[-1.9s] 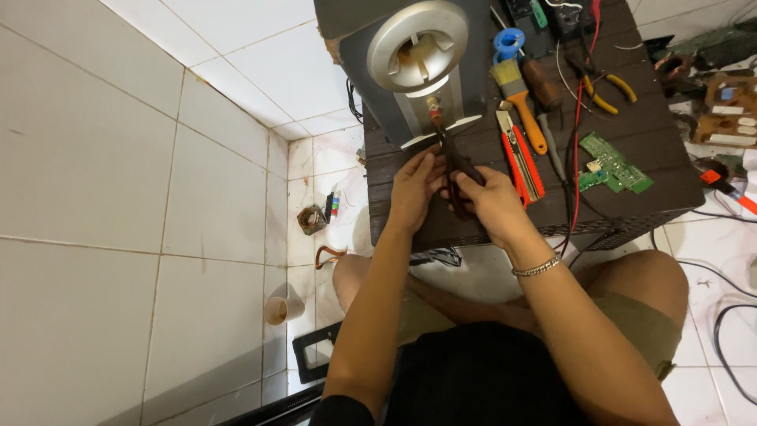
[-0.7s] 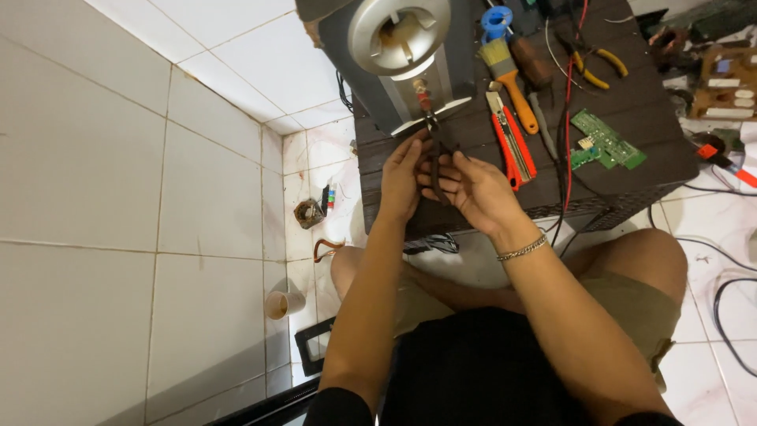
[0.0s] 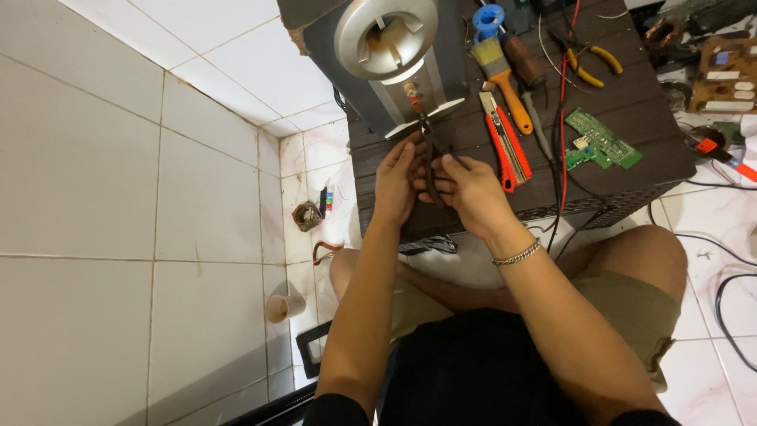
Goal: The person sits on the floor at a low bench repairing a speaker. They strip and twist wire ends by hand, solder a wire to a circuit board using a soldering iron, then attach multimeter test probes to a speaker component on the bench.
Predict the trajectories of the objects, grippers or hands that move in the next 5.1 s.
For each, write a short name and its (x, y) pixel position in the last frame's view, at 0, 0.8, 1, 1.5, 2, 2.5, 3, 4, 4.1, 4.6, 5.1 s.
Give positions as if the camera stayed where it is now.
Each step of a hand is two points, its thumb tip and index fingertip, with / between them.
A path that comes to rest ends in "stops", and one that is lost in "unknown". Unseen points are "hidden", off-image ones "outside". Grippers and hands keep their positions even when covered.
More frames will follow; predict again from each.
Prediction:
black-handled pliers: (432, 151) (430, 154) (430, 152) (432, 157) (470, 151) (421, 161) (421, 161) (421, 161) hidden hidden hidden
dark grey speaker box with silver ring: (378, 41) (378, 41) (378, 41) (378, 41) (378, 41) (378, 41) (378, 41) (378, 41) (378, 41) outside outside
left hand: (410, 146)/(417, 133) (411, 145)/(418, 133) (411, 146)/(420, 134) (409, 146)/(417, 136) (421, 122)/(419, 124) (412, 113)/(425, 113) (413, 121)/(423, 122) (409, 127)/(405, 123) (407, 127)/(402, 123) (410, 130)/(331, 118) (405, 122)/(329, 97)
right hand: (440, 148)/(431, 159) (430, 161)/(427, 169) (439, 152)/(431, 161) (437, 159)/(432, 165) (460, 182)/(476, 160) (481, 85)/(489, 84) (477, 78)/(482, 64) (417, 127)/(415, 119) (413, 126)/(411, 120) (416, 132)/(462, 58) (412, 126)/(460, 47)

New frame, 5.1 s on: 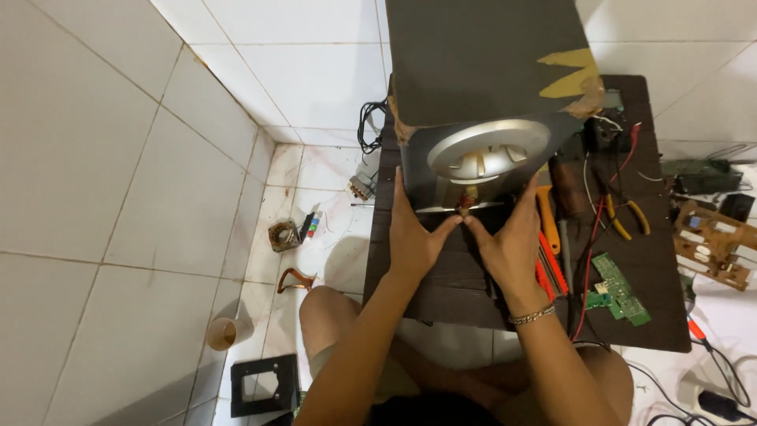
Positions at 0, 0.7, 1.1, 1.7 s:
dark grey speaker box with silver ring: (485, 106) (483, 86) stops
left hand: (463, 219)/(393, 167) (463, 218)/(398, 172) (424, 215)/(390, 184) (424, 214)/(391, 187)
right hand: (464, 221)/(538, 171) (465, 227)/(539, 171) (472, 218)/(481, 227) (466, 222)/(475, 235)

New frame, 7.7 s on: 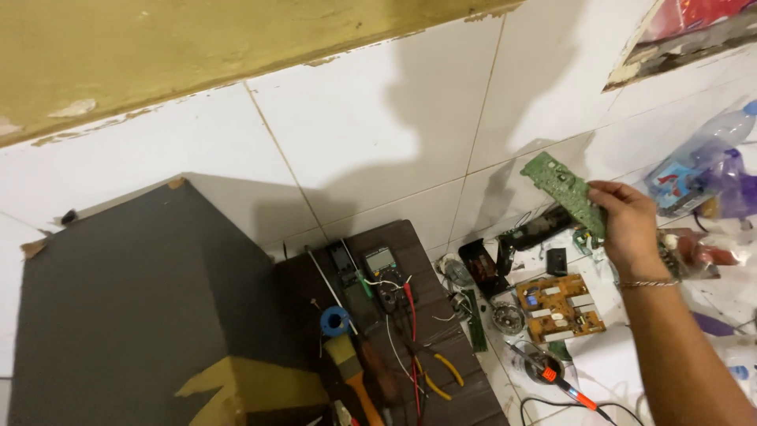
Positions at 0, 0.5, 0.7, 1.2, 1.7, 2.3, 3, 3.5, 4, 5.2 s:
long green circuit board with wired parts: (565, 193) (590, 169) (570, 168) (428, 158) outside outside outside outside outside outside
orange soldering iron: (565, 387) (565, 387) (565, 387) (565, 387) (565, 387) (564, 369) (563, 355) (618, 351) (643, 356) outside
right hand: (595, 196)/(591, 185) (645, 169)/(630, 147) unknown

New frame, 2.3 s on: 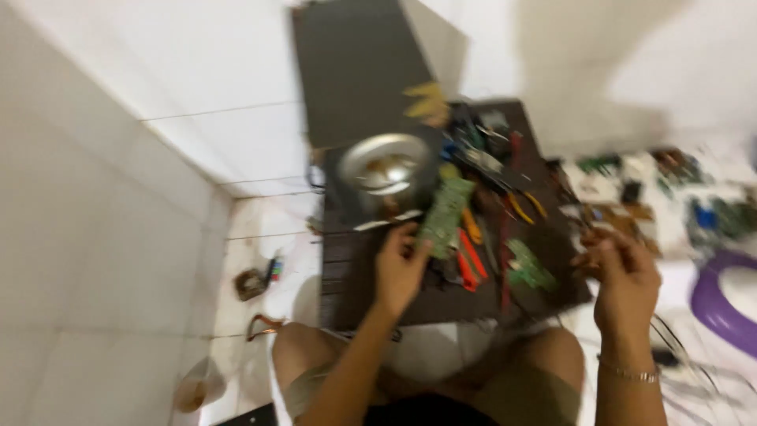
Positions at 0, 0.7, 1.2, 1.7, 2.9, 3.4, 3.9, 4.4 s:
long green circuit board with wired parts: (445, 217) (427, 206) (425, 204) (423, 212) stops
orange soldering iron: (592, 281) (593, 280) (653, 267) (690, 222) (553, 257) (523, 248) (507, 243) (503, 239)
left hand: (426, 247)/(415, 228) (405, 244)/(400, 228) (395, 234)/(400, 230) (415, 233)/(415, 228) (407, 231)/(409, 230) (416, 232)/(412, 235) (413, 233)/(406, 235) (408, 234)/(410, 232)
right hand: (604, 246)/(599, 238) (633, 295)/(611, 286) (666, 291)/(660, 282) (718, 246)/(704, 246) (562, 267)/(550, 253) (523, 255)/(514, 240) (505, 249)/(500, 236) (505, 247)/(495, 235)

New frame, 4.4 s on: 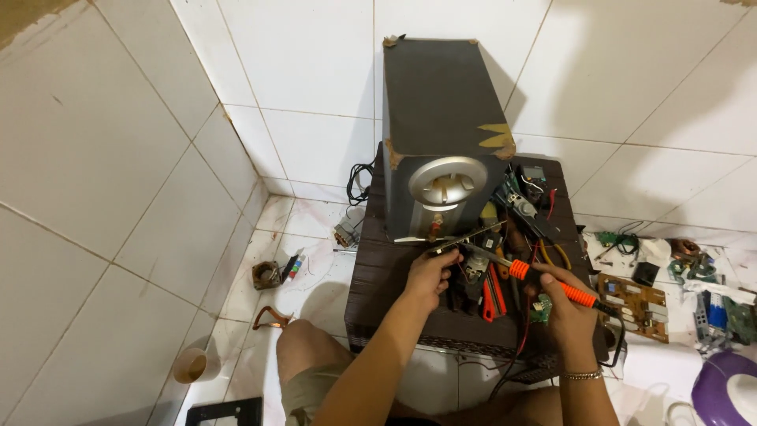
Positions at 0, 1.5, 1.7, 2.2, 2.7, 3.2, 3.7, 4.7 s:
right hand: (545, 278)/(537, 266) (525, 278)/(524, 268) (526, 278)/(523, 268) (526, 278)/(520, 268) (525, 276)/(523, 269) (525, 277)/(521, 269) (523, 280)/(519, 270) (529, 277)/(526, 267)

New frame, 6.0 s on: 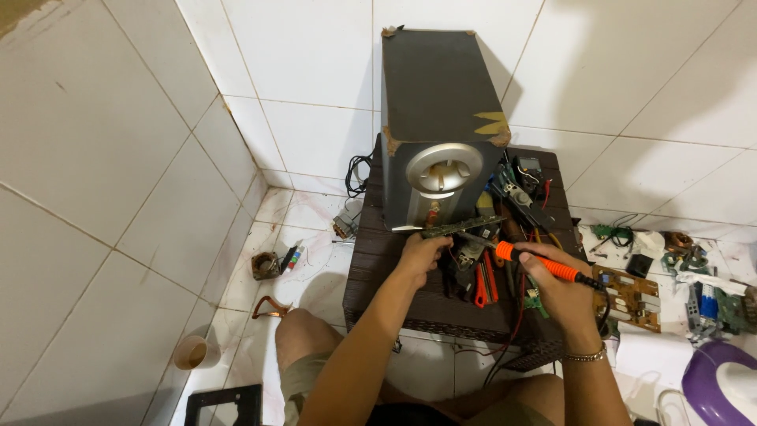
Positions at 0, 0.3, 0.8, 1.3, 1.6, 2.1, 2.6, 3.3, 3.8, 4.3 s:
long green circuit board with wired parts: (462, 226) (465, 225) (465, 225) (465, 227) (463, 228) (460, 229) (455, 238) (445, 228) (451, 211) (434, 203)
orange soldering iron: (526, 257) (530, 258) (527, 255) (526, 256) (523, 256) (524, 260) (601, 289) (610, 291) (608, 298) (606, 302)
left hand: (452, 240)/(439, 241) (454, 239)/(442, 241) (458, 234)/(436, 234) (457, 237)/(441, 240) (459, 235)/(433, 235) (447, 242)/(441, 242) (444, 266)/(438, 265) (418, 252)/(409, 239) (415, 242)/(410, 230) (404, 245)/(397, 234)
right hand: (521, 257)/(520, 250) (529, 255)/(527, 250) (524, 254)/(521, 246) (525, 255)/(523, 245) (522, 256)/(522, 248) (528, 263)/(524, 250) (609, 295)/(602, 275) (620, 299)/(619, 282) (607, 311)/(615, 288) (605, 316)/(611, 292)

